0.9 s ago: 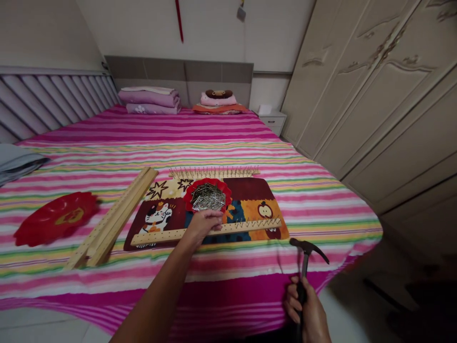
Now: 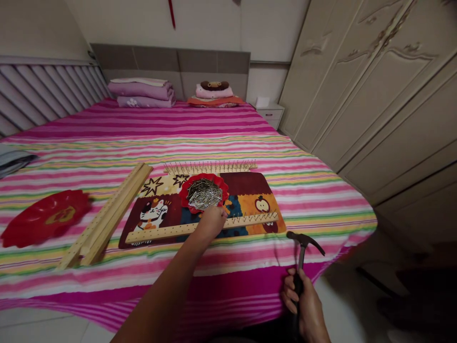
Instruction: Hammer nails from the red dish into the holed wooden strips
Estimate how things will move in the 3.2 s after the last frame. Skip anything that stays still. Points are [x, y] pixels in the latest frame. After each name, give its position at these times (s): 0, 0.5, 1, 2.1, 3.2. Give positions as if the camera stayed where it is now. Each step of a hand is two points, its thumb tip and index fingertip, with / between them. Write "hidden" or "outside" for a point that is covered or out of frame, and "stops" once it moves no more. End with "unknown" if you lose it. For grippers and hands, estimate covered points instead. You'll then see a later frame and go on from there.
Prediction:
left hand: [222, 218]/[227, 222] [227, 217]/[227, 217] [227, 217]/[229, 218] [207, 204]/[208, 206] [227, 219]/[228, 219]

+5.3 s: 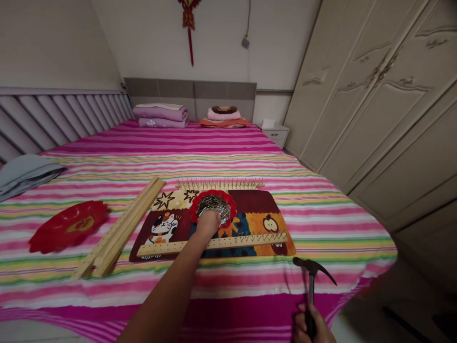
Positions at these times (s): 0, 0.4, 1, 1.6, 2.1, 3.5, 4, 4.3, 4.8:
claw hammer: hidden [311, 290] [311, 295] [311, 295] [266, 275] hidden [307, 295] stops
small metal nail: hidden hidden hidden hidden hidden hidden [216, 221] [219, 234] [224, 240]
left hand: [218, 220]/[219, 222] [221, 217]/[219, 218] [231, 234]/[227, 235] [229, 237]/[230, 239] [228, 238]/[229, 244] [215, 219]/[217, 222] [219, 224]/[219, 220] [219, 237]/[219, 237] [227, 245]/[222, 242]

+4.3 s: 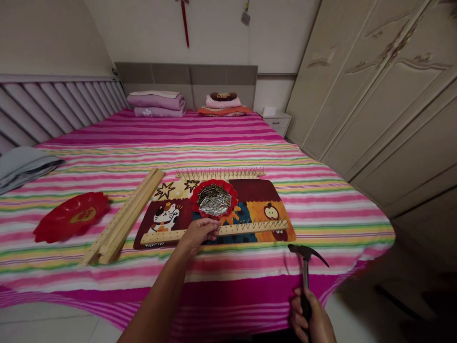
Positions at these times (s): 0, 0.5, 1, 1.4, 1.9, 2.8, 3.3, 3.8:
small metal nail: [220, 222] [225, 227] [230, 226] hidden hidden hidden hidden hidden
left hand: [220, 225]/[220, 224] [228, 232]/[223, 229] [230, 225]/[231, 227] [231, 228]/[233, 232] [229, 230]/[230, 228] [235, 221]/[238, 223] [237, 221]/[236, 219] [217, 205]/[219, 208]

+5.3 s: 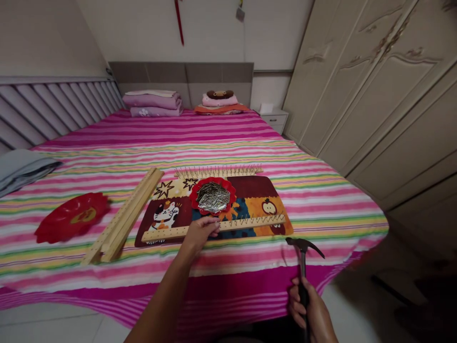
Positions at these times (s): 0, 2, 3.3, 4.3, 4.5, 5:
claw hammer: [303, 271] hidden [303, 272] [265, 256] [251, 259] [272, 264]
left hand: [222, 224]/[220, 221] [209, 208]/[213, 209] [225, 222]/[224, 221] [224, 226]/[226, 228] [224, 226]/[227, 229] [211, 210]/[216, 209]

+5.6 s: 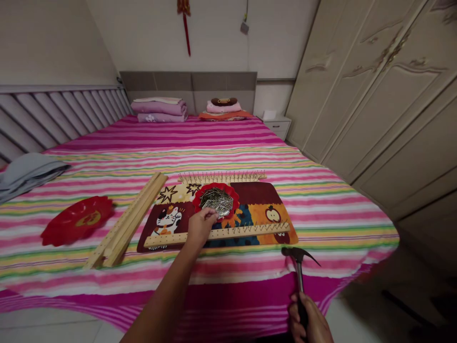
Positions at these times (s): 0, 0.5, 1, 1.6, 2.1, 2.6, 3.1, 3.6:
claw hammer: [299, 280] [300, 282] [284, 276] hidden hidden [301, 281] [301, 285] [301, 286]
left hand: [218, 215]/[218, 215] [221, 225]/[222, 226] [222, 228]/[224, 230] [217, 227]/[220, 223] [218, 212]/[220, 215] [218, 213]/[216, 213] [221, 227]/[218, 226] [222, 228]/[222, 228]
right hand: [301, 292]/[292, 296] [301, 291]/[292, 295] [283, 289]/[279, 302] unknown

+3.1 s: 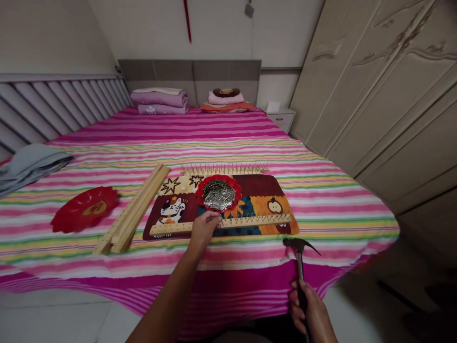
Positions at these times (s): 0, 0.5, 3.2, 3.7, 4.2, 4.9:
claw hammer: [301, 272] [301, 272] hidden [301, 268] [288, 258] hidden
left hand: [223, 217]/[220, 217] [225, 218]/[225, 219] [217, 217]/[215, 215] [220, 217]/[220, 217] [219, 220]/[222, 222] [213, 214]/[216, 212]

